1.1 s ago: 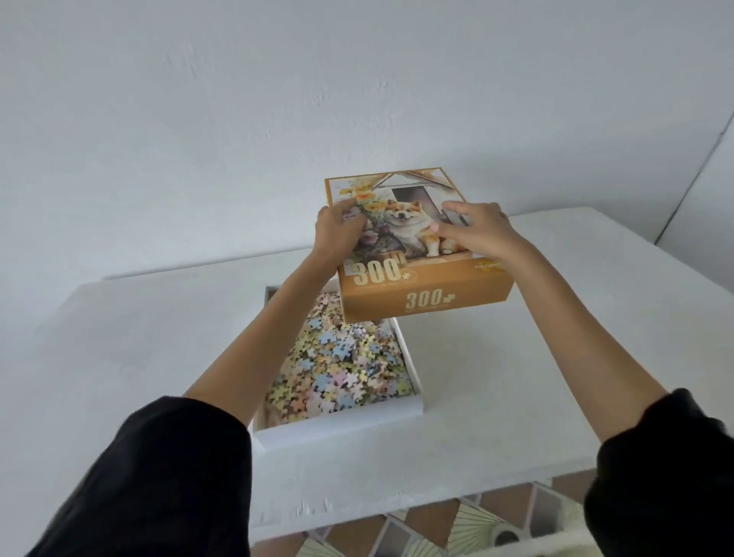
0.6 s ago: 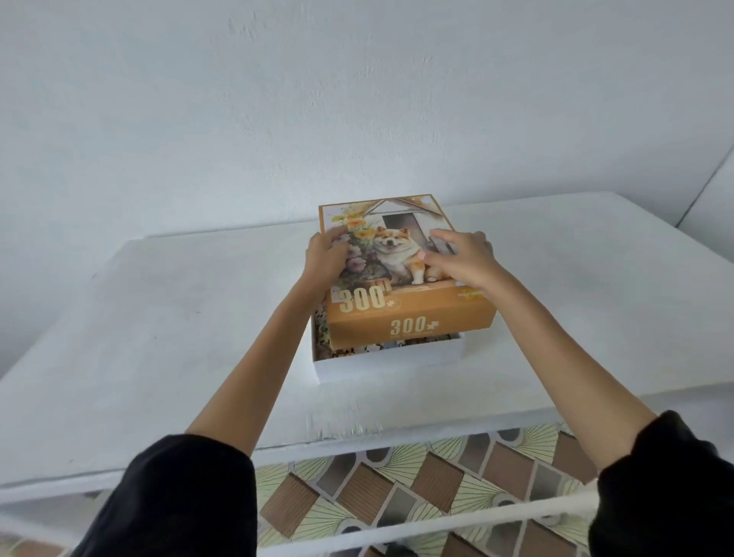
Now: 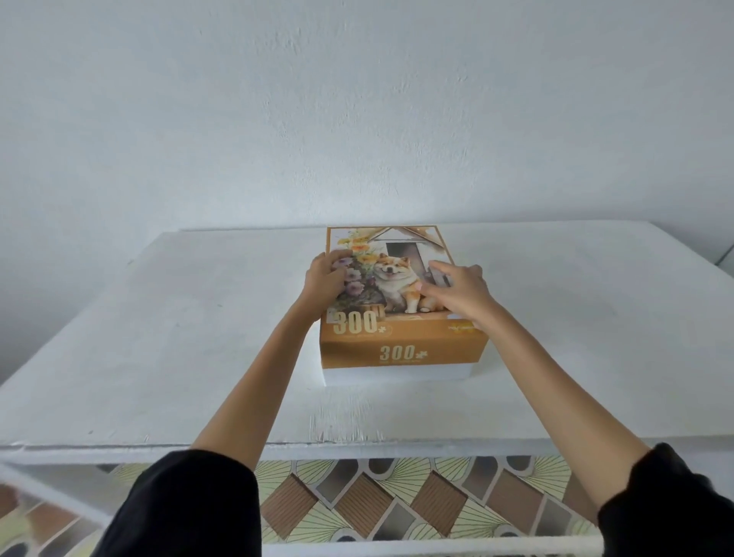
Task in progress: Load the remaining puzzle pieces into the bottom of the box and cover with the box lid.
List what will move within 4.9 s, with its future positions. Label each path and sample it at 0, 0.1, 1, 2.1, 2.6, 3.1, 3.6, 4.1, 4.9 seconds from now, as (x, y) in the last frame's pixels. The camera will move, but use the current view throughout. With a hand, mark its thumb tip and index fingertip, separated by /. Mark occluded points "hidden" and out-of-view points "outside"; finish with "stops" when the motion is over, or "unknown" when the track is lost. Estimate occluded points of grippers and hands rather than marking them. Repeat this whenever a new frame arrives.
orange puzzle box lid with dog picture: (397, 293) (396, 293) (398, 293) (393, 299) (391, 309) (393, 309) (390, 277) (386, 238) (387, 232)
left hand: (340, 264)/(352, 252) (337, 266)/(352, 254) (332, 266)/(352, 251) (333, 273)/(338, 255) (338, 283)/(337, 268) (382, 325)/(367, 297) (378, 287)/(367, 267) (373, 247)/(366, 233) (375, 259)/(362, 245)
right hand: (415, 282)/(430, 260) (415, 283)/(429, 260) (421, 280)/(428, 258) (411, 287)/(423, 265) (409, 299)/(421, 277) (415, 327)/(414, 302) (409, 290)/(409, 270) (403, 249)/(401, 237) (402, 278)/(402, 253)

